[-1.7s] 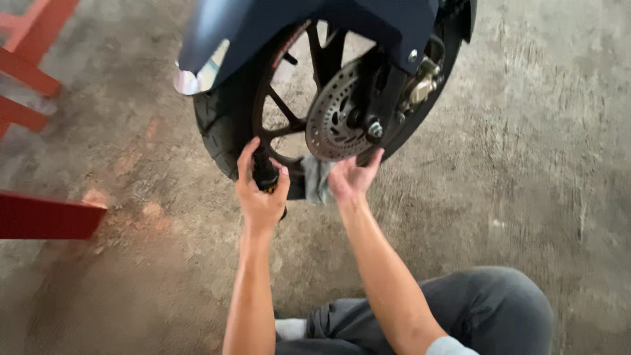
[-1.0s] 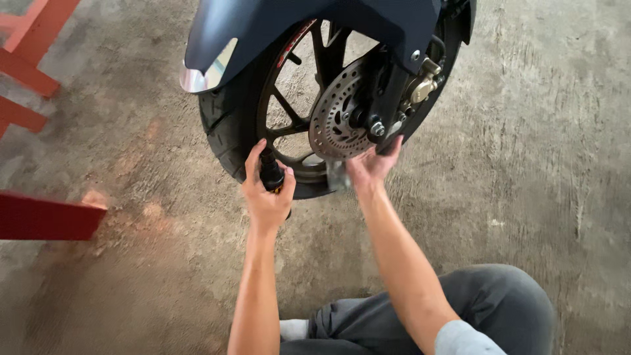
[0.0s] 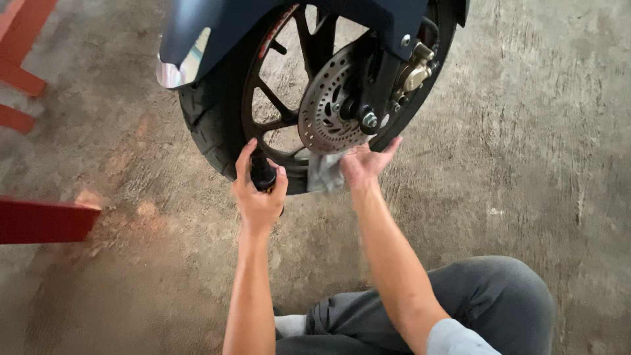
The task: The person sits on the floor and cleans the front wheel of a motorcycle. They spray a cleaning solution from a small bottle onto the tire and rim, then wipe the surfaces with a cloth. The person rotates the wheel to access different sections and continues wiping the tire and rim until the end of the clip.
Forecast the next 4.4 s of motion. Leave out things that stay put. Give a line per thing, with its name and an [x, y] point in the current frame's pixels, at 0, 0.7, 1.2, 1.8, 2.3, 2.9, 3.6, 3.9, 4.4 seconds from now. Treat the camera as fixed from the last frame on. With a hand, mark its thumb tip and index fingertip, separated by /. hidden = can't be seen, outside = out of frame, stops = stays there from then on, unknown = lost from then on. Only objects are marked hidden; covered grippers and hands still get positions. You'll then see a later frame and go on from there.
small black spray bottle: [262, 173] [267, 173] [265, 173] [268, 177] [267, 176] [268, 176] [274, 170] [279, 171] [292, 171]
grey cleaning cloth: [326, 171] [322, 171] [306, 168] [325, 172] [327, 174] [313, 184] [375, 154] [356, 164] [380, 151]
left hand: [279, 167]/[251, 141] [282, 168]/[259, 141] [280, 169]/[259, 144] [282, 172]/[260, 145] [283, 170]/[261, 143] [282, 167]/[258, 140] [287, 161]/[269, 143] [290, 162]/[276, 141] [299, 166]/[289, 142]
right hand: [405, 135]/[366, 119] [402, 141]/[364, 124] [371, 134]/[333, 118] [401, 128]/[364, 111] [398, 127]/[360, 107] [325, 164]/[313, 163] [386, 139]/[390, 135] [358, 149]/[363, 135] [397, 150]/[398, 139]

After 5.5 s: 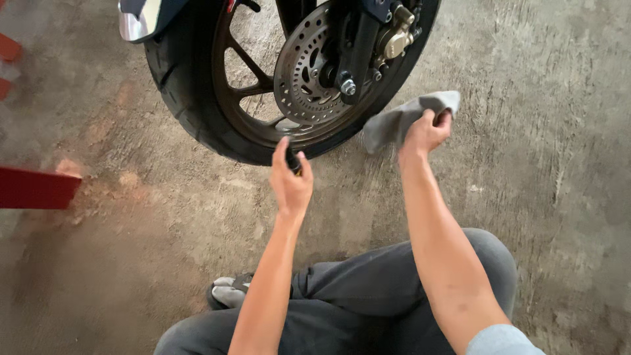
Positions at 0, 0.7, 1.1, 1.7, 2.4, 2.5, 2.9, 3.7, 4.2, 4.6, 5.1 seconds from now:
small black spray bottle: [293, 161] [273, 158] [270, 153] [285, 153] [271, 151] stops
grey cleaning cloth: [406, 118] [353, 136] [396, 83] [395, 127] [392, 110] [362, 129] [413, 86] [406, 101] [371, 132] [374, 136] [335, 165]
left hand: [300, 153]/[285, 139] [284, 149]/[261, 134] [281, 147]/[260, 131] [296, 146]/[277, 129] [281, 146]/[262, 129] stops
right hand: [426, 113]/[434, 102] [317, 149]/[313, 133] [368, 105]/[370, 91] [357, 138]/[354, 132] [359, 123]/[365, 99] [334, 141]/[334, 132] [373, 90]/[377, 82] [361, 100]/[378, 78] [335, 140]/[335, 126] [334, 118]/[340, 93] [315, 134]/[315, 131]

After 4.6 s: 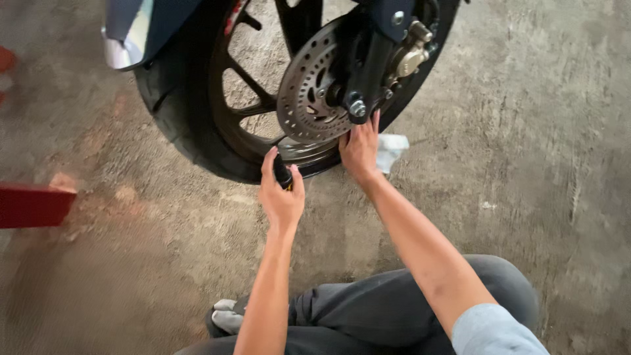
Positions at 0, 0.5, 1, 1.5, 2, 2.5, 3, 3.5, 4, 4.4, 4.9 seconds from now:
small black spray bottle: [282, 173] [282, 173] [287, 197] [290, 208] [290, 211] stops
grey cleaning cloth: [386, 150] [345, 180] [306, 182] [322, 197] [308, 160] [304, 148] [295, 156] [281, 144] [286, 145] [274, 141] [283, 135]
left hand: [292, 166]/[272, 148] [292, 165]/[272, 146] [297, 190]/[276, 180] [300, 197]/[291, 193] [323, 190]/[295, 170] [307, 146]/[293, 119] [296, 137]/[299, 127] [296, 133]/[299, 131] [291, 141]/[287, 134] [298, 139]/[300, 128] [290, 136]/[281, 114]
right hand: [344, 130]/[351, 105] [324, 148]/[324, 145] [314, 159]/[314, 153] [341, 149]/[345, 153] [370, 139]/[362, 147] [344, 147]/[344, 151] [320, 145]/[326, 140] [323, 141]/[328, 133] [319, 144]/[323, 140] [332, 138]/[341, 136] [317, 138]/[337, 124]

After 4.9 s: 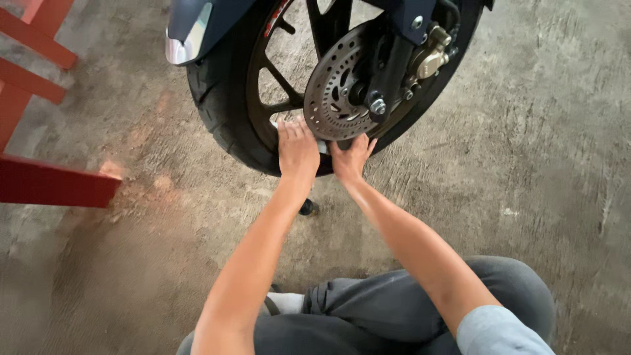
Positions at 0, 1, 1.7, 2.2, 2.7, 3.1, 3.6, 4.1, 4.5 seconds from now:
grey cleaning cloth: [301, 136] [285, 137] [275, 109] [285, 126] [282, 124] [296, 138] [313, 148] [320, 152] [302, 156]
left hand: [307, 136]/[298, 116] [290, 155]/[280, 134] [299, 136]/[300, 108] [307, 142]/[304, 125] [293, 145]/[296, 123] [309, 162]/[315, 148] [289, 161]/[297, 146] [274, 154]/[240, 137] [271, 153]/[243, 138]
right hand: [332, 139]/[352, 126] [300, 158]/[297, 152] [401, 122]/[400, 112] [412, 126]/[420, 118] [394, 138]/[400, 129] [389, 140]/[392, 132] [323, 160]/[323, 148] [333, 152]/[346, 142] [311, 165]/[314, 152]

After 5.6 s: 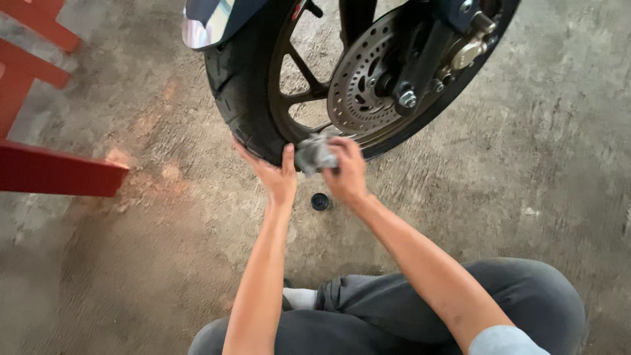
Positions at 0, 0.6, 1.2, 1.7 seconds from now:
grey cleaning cloth: [317, 154] [320, 144] [358, 140] [363, 141]
right hand: [326, 162]/[327, 148] [329, 152]/[331, 135] [361, 138]/[366, 130] [363, 142]/[365, 132]

